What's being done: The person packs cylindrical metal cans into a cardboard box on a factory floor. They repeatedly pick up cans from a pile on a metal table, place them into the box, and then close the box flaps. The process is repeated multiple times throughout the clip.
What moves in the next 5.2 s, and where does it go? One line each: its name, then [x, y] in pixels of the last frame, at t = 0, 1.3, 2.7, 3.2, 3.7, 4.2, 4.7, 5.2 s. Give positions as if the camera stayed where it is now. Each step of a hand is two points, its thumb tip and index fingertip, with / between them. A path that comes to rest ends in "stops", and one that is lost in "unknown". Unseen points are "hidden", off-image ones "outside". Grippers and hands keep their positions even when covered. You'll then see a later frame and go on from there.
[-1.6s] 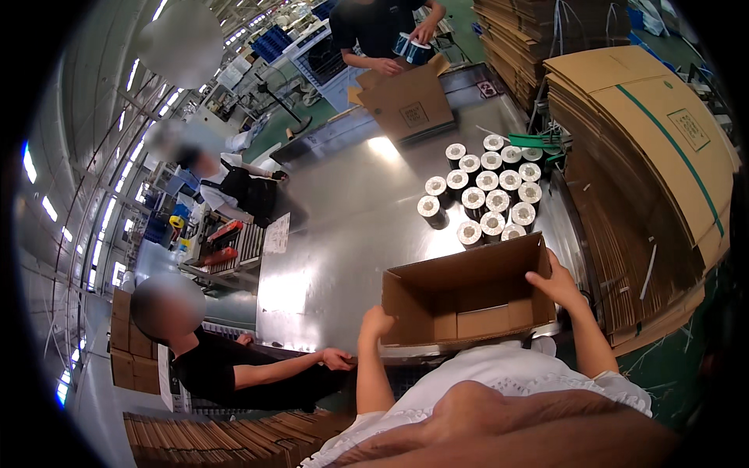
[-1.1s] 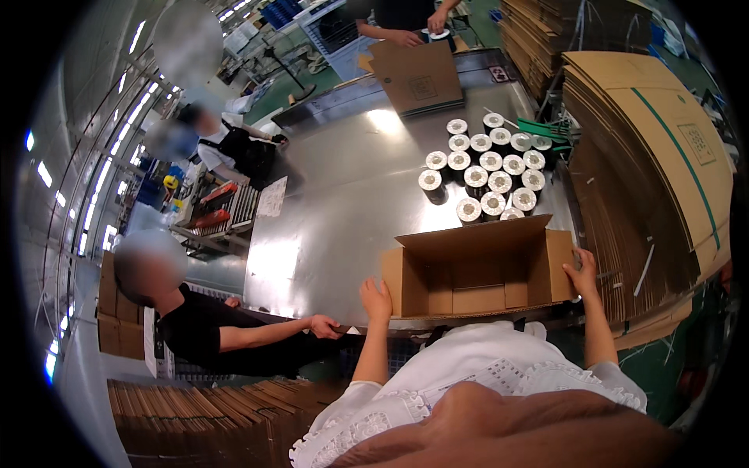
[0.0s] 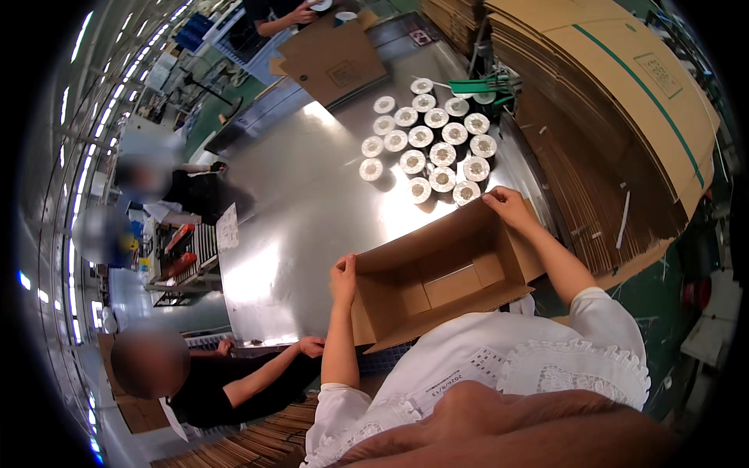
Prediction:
pair of blue cans with white ends: [431, 185] [435, 194] [381, 270] stops
pair of blue cans with white ends: [472, 180] [475, 168] [410, 268] stops
pair of blue cans with white ends: [371, 158] [371, 158] [390, 180] [366, 175] [397, 215] [430, 260] stops
pair of blue cans with white ends: [448, 144] [448, 144] [447, 163] [461, 161] [427, 257] [456, 248] stops
pair of blue cans with white ends: hidden [399, 154] [399, 154] [399, 154] [399, 154] [399, 154] [403, 163] [341, 213]
pair of blue cans with white ends: hidden [476, 141] [476, 141] [476, 141] [476, 141] [476, 141] [489, 170] [507, 131]
left hand: [353, 254]/[359, 256] [423, 190]/[416, 192] [402, 187]/[392, 176] [356, 181]/[353, 177] [457, 269]/[457, 259] [418, 235]/[417, 232] [413, 171]/[408, 160] [325, 204]/[335, 200]
right hand: [485, 199]/[487, 199] [482, 189]/[483, 168] [446, 173]/[463, 154] [462, 165]/[464, 148] [467, 258]/[441, 245] [464, 189]/[461, 185] [497, 181]/[489, 160] [519, 162]/[522, 132]

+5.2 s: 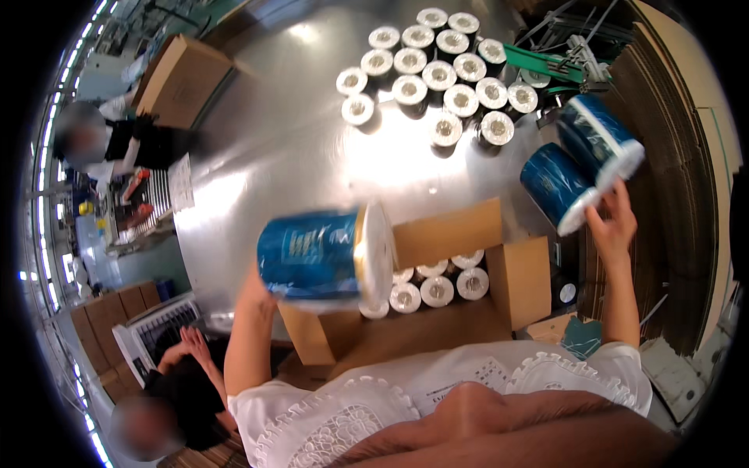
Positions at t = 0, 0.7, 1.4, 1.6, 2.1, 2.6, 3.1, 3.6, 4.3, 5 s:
pair of blue cans with white ends: [325, 255] [346, 327] [346, 327] [346, 327] [346, 327] [346, 327] [346, 327] [346, 327] [346, 327] hidden
pair of blue cans with white ends: [582, 164] [382, 307] [383, 304] [383, 304] [383, 304] [383, 304] [383, 304] [383, 304] [383, 304] hidden
pair of blue cans with white ends: [453, 115] [453, 115] [442, 122] [430, 129] [381, 310] [411, 297] stops
pair of blue cans with white ends: [509, 113] [509, 113] [511, 136] [502, 163] [568, 173] [450, 300] [453, 289] stops
pair of blue cans with white ends: hidden hidden hidden [473, 114] [473, 114] [473, 114] [473, 114] [449, 134] [315, 304] [322, 331]
pair of blue cans with white ends: hidden hidden hidden hidden hidden [517, 113] [517, 113] [490, 116] [570, 175] [364, 318]
left hand: [298, 243]/[313, 226] [371, 286]/[365, 282] [438, 136]/[446, 130] [433, 142]/[437, 130] [358, 282]/[372, 267] [418, 305]/[418, 295] [424, 198]/[425, 187] [445, 151]/[457, 136] [285, 297]/[291, 280] [312, 287]/[315, 278]
right hand: [580, 208]/[598, 175] [392, 311]/[384, 295] [497, 152]/[515, 130] [496, 181]/[505, 155] [561, 221]/[582, 182] [458, 322]/[452, 295] [517, 133]/[529, 113] [480, 140]/[477, 108] [559, 216]/[577, 182] [402, 253]/[401, 242]

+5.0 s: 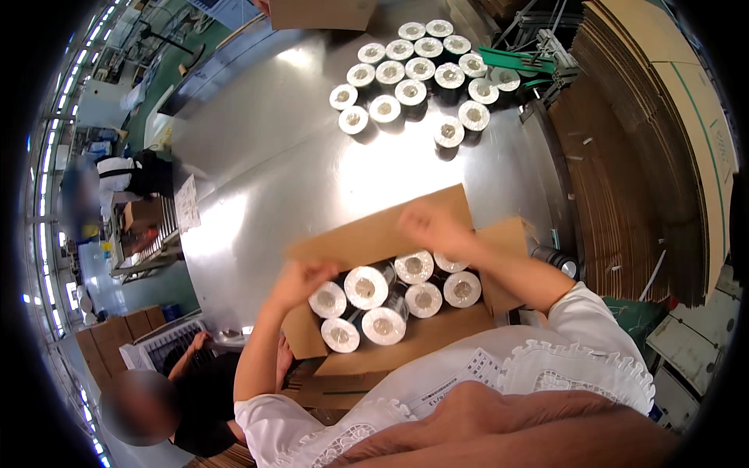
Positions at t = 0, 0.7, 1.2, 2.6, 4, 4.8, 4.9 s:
open brown cardboard box: [400, 290] [400, 290] [400, 290] [384, 314] [195, 317] [175, 455] [175, 455]
pair of blue cans with white ends: [369, 116] [370, 124] [398, 270] [369, 285] [176, 264] hidden hidden
pair of blue cans with white ends: [461, 124] [461, 129] [485, 130] [412, 272] [191, 255] hidden hidden
left hand: [327, 278]/[329, 270] [383, 117]/[366, 120] [366, 268]/[379, 260] [352, 296]/[346, 293] [247, 257]/[217, 246] [389, 312]/[374, 290] [391, 311]/[376, 290]
right hand: [410, 235]/[408, 227] [451, 137]/[473, 123] [504, 151]/[506, 119] [448, 244]/[448, 235] [467, 244]/[464, 237] [585, 7]/outside outside

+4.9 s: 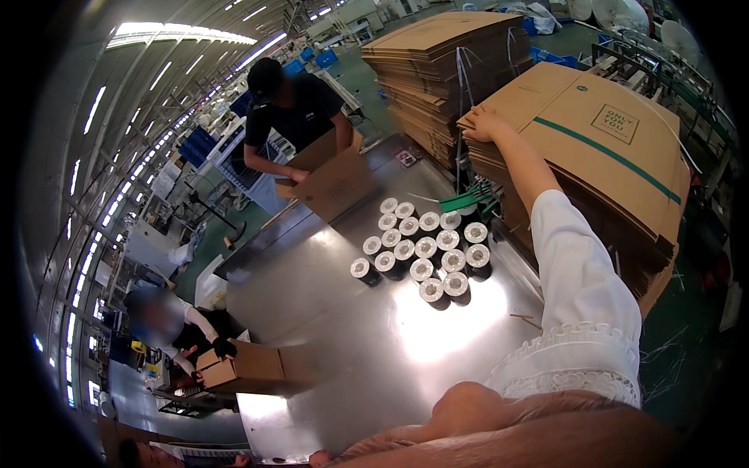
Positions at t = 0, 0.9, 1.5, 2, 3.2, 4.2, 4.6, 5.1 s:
brown cardboard box with green stripe: [588, 131] [583, 142] [576, 174] [437, 310] [421, 400] [413, 385] [407, 394] [409, 385]
left hand: [416, 412]/[401, 397] [437, 420]/[425, 409] [440, 391]/[435, 378] [352, 425]/[357, 408] [348, 417]/[332, 408] [394, 435]/[381, 438] [387, 444]/[378, 441] [402, 408]/[392, 416]
right hand: [464, 134]/[466, 117] [478, 157]/[470, 140] [525, 259]/[511, 240] [499, 363]/[477, 352] [469, 373]/[457, 351] [470, 384]/[473, 383] [456, 358]/[439, 332] [464, 333]/[455, 308]

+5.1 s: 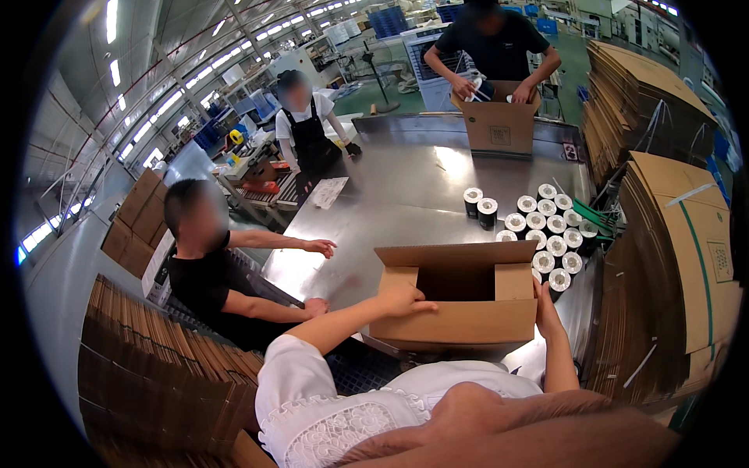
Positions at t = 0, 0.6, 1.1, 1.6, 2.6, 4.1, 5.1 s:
brown cardboard box with green stripe: [454, 298] [458, 300] [441, 304] [415, 288] [488, 313] [468, 326] [470, 341]
left hand: [434, 309]/[417, 312] [461, 241]/[456, 235] [431, 270]/[432, 258] [331, 256]/[340, 259] [418, 289]/[409, 287] [411, 268]/[415, 267] [449, 302]/[450, 287]
right hand: [525, 295]/[531, 276] [515, 315]/[531, 280] [514, 300]/[501, 301] [484, 311]/[477, 318] [440, 320]/[444, 306] [526, 338]/[542, 327] [521, 320]/[528, 314]

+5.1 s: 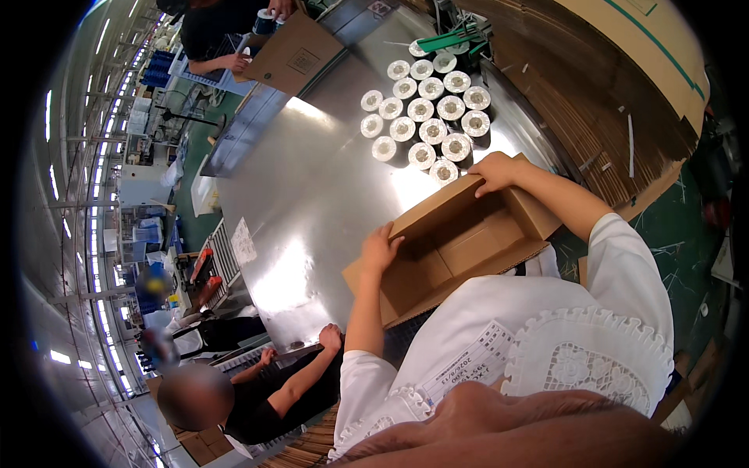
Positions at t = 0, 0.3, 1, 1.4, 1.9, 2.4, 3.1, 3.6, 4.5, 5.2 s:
pair of blue cans with white ends: [433, 164] [433, 164] [435, 164] [376, 145] [410, 263] [396, 259] stops
pair of blue cans with white ends: [466, 136] [466, 136] [471, 144] [491, 110] [458, 243] [411, 234] stops
pair of blue cans with white ends: hidden hidden hidden hidden [368, 166] [368, 166] [351, 171] [449, 236] hidden [433, 220]
pair of blue cans with white ends: hidden hidden hidden hidden [422, 135] [422, 135] [432, 137] [423, 80] [444, 234] [688, 85]
left hand: [403, 237]/[391, 223] [407, 236]/[402, 228] [448, 181]/[444, 166] [362, 162]/[365, 162] [418, 269]/[413, 264] [376, 179]/[374, 173] [343, 178]/[344, 181] [444, 237]/[441, 231] [435, 250]/[436, 229] [465, 268]/[458, 223]
right hand: [475, 191]/[477, 179] [479, 193]/[482, 184] [462, 156]/[483, 135] [497, 117]/[500, 97] [470, 250]/[453, 231] [400, 207]/[400, 209] [445, 141]/[429, 129] [448, 94]/[429, 67] [473, 253]/[456, 218] [659, 125]/[688, 124]

